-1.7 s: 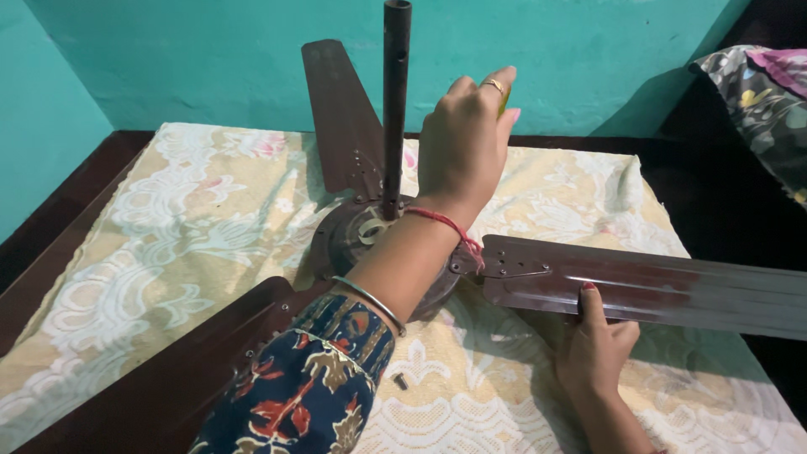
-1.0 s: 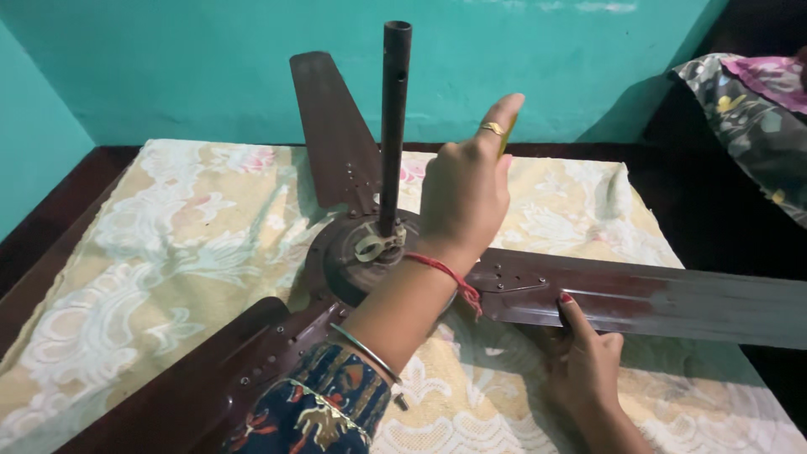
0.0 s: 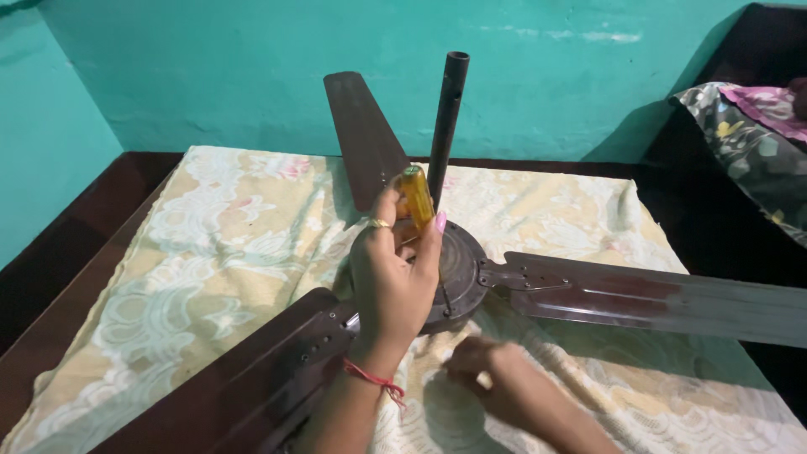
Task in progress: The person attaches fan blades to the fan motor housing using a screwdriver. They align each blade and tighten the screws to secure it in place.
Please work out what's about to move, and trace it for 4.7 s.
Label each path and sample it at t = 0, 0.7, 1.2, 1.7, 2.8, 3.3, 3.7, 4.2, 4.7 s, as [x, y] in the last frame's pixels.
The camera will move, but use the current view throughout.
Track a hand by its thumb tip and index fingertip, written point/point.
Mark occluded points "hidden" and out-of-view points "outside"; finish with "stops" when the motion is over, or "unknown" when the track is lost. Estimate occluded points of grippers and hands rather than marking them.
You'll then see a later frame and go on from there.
yellow-handled screwdriver: [419, 202] [437, 190] [480, 176] [499, 180] [504, 175] [506, 161] [523, 149] [523, 156] [523, 163]
left hand: [437, 221]/[416, 182] [457, 203]/[431, 161] [495, 189]/[474, 138] [511, 195]/[493, 140] [515, 192]/[504, 130] [521, 166]/[518, 114] [528, 167]/[525, 109] [533, 176]/[526, 124] [533, 170]/[538, 119]
right hand: [457, 383]/[447, 374] [489, 290]/[483, 271] [484, 286]/[483, 272] [478, 285]/[484, 273] [474, 286]/[485, 278] [471, 284]/[481, 276] [475, 293]/[486, 283] [472, 288]/[488, 284] [472, 288]/[483, 277]

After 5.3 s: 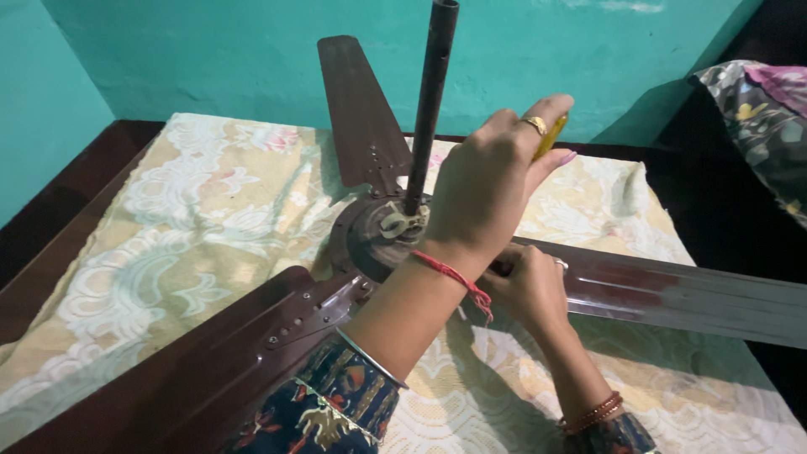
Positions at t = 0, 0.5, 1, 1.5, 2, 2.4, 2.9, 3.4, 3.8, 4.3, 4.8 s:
yellow-handled screwdriver: [549, 139] [559, 141] [539, 142] [539, 137] [549, 137] [541, 134] [529, 139] [537, 138] [542, 132] [525, 136] [523, 144]
left hand: [566, 153]/[566, 94] [562, 155]/[584, 91] [551, 151]/[558, 89] [552, 154]/[563, 83] [551, 159]/[567, 81] [546, 157]/[560, 81] [539, 154]/[546, 79] [545, 152]/[556, 82] [546, 146]/[554, 84] [545, 137]/[542, 72] [546, 146]/[540, 89]
right hand: [475, 269]/[489, 260] [476, 268]/[497, 265] [479, 268]/[489, 254] [480, 274]/[489, 261] [478, 276]/[492, 269] [492, 281]/[495, 261] [498, 284]/[483, 317] [535, 279]/[521, 280] stops

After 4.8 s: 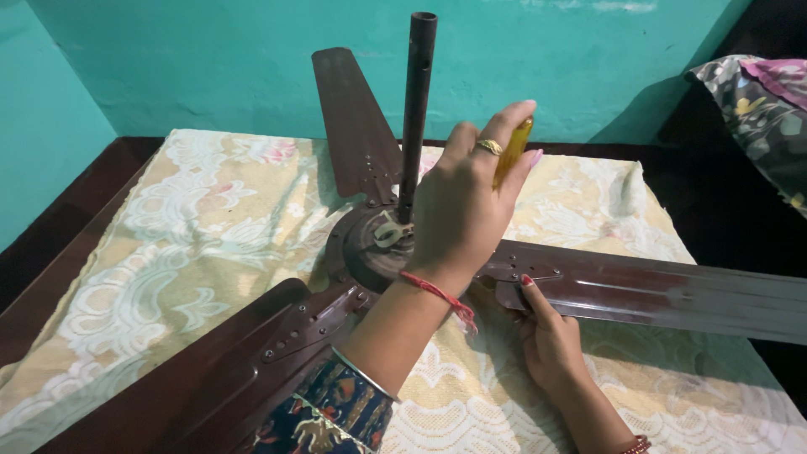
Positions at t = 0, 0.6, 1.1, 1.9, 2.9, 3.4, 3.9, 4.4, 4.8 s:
yellow-handled screwdriver: [512, 154] [522, 144] [514, 149] [519, 147] [512, 151] [519, 150] [526, 146] stops
left hand: [534, 155]/[526, 100] [540, 155]/[535, 88] [539, 149]/[526, 99] [540, 153]/[536, 98] [534, 154]/[528, 91] [536, 162]/[533, 101] [536, 163]/[541, 104] [537, 154]/[545, 89] [539, 154]/[546, 86]
right hand: [529, 283]/[518, 282] [529, 284]/[520, 282] [528, 284]/[522, 280] [528, 284]/[520, 282] [528, 281]/[518, 279] [550, 277]/[537, 274] [557, 272]/[545, 269] [554, 277]/[541, 275] [551, 279]/[541, 277]

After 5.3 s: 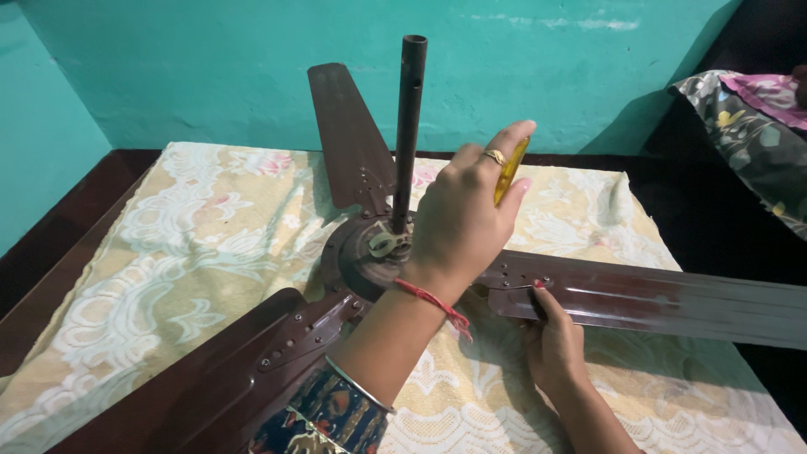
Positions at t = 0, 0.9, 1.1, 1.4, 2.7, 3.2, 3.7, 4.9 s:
yellow-handled screwdriver: [509, 170] [508, 162] [505, 162] [496, 167] [481, 150] [494, 145] [519, 139] [433, 198]
left hand: [521, 179]/[527, 119] [521, 185]/[513, 122] [518, 179]/[521, 113] [516, 178]/[516, 112] [493, 167]/[488, 96] [500, 165]/[497, 94] [521, 163]/[530, 89] [456, 216]/[441, 135]
right hand: [541, 291]/[532, 288] [545, 287]/[537, 283] [541, 287]/[531, 284] [538, 289]/[526, 288] [532, 288]/[525, 293] [535, 285]/[525, 291] [528, 287]/[527, 292] [521, 293]/[508, 292]

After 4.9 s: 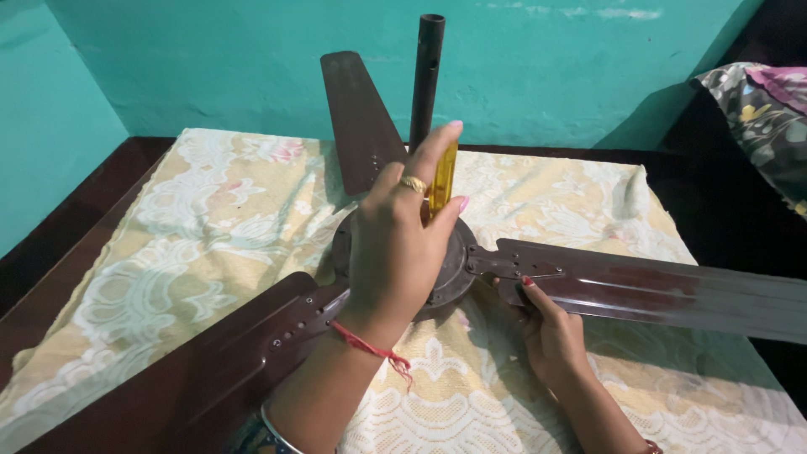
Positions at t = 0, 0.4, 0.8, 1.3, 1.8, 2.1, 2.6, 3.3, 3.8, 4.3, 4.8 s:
yellow-handled screwdriver: [441, 182] [422, 190] [345, 189] [348, 189] [356, 174] [318, 148] [331, 160] [343, 159] [333, 151] [326, 120] [337, 118]
left hand: [465, 200]/[451, 116] [442, 207]/[425, 121] [374, 201]/[336, 116] [378, 198]/[348, 123] [378, 192]/[355, 111] [340, 164]/[308, 82] [349, 177]/[329, 100] [365, 175]/[342, 93] [358, 174]/[337, 91] [352, 143]/[313, 56] [359, 146]/[332, 62]
right hand: [529, 282]/[516, 280] [529, 288]/[509, 285] [422, 334]/[420, 323] [381, 303]/[373, 282] [377, 298]/[376, 281] [379, 294]/[368, 270] [376, 295]/[364, 266] [371, 295]/[362, 266] [363, 287]/[361, 264] [357, 288]/[355, 251] [352, 285]/[349, 251]

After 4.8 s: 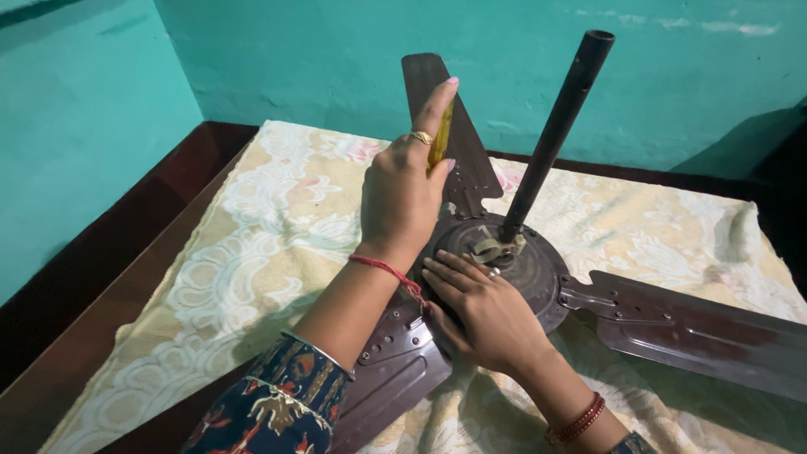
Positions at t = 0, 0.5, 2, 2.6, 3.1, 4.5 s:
yellow-handled screwdriver: [440, 136] [450, 129] [481, 104] [480, 108] [486, 107] [506, 106]
left hand: [454, 165]/[447, 79] [455, 159]/[459, 73] [495, 129]/[493, 41] [486, 134]/[493, 52] [499, 120]/[505, 44] [524, 136]/[521, 38]
right hand: [432, 307]/[428, 271] [430, 309]/[428, 276] [492, 219]/[464, 215] [491, 224]/[482, 216] [496, 222]/[487, 216] [502, 225]/[490, 222]

